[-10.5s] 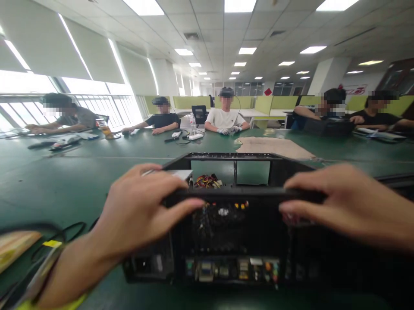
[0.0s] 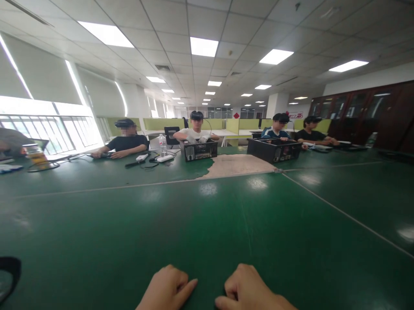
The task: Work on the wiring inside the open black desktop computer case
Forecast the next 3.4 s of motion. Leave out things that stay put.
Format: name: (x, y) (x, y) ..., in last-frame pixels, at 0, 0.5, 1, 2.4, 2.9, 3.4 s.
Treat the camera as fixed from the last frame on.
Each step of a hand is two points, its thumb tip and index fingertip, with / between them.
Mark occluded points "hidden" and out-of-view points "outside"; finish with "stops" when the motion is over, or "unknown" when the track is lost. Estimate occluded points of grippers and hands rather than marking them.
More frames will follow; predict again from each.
black computer case with teal CPU fan: hidden (384, 215) (256, 235) (219, 257) (217, 248) (205, 179)
left hand: (197, 281)/(177, 299) (196, 277)/(176, 294) (167, 209)/(148, 229) unknown

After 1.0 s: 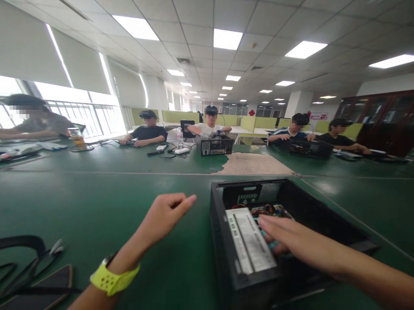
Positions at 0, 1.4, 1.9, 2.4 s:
black computer case with teal CPU fan: (278, 237) (234, 250) (238, 242) (227, 175)
right hand: (253, 213)/(246, 221) (246, 221)/(243, 219) (250, 232)/(249, 225) (244, 195)/(244, 179)

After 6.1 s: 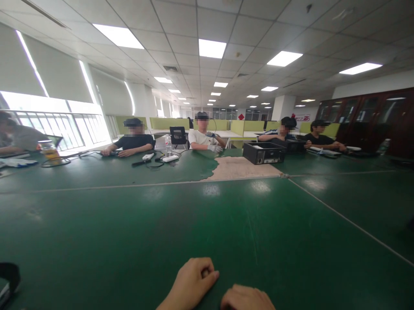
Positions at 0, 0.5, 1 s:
black computer case with teal CPU fan: hidden outside (325, 234)
left hand: (216, 275)/(211, 283) (217, 263)/(207, 278) (198, 227)/(191, 242)

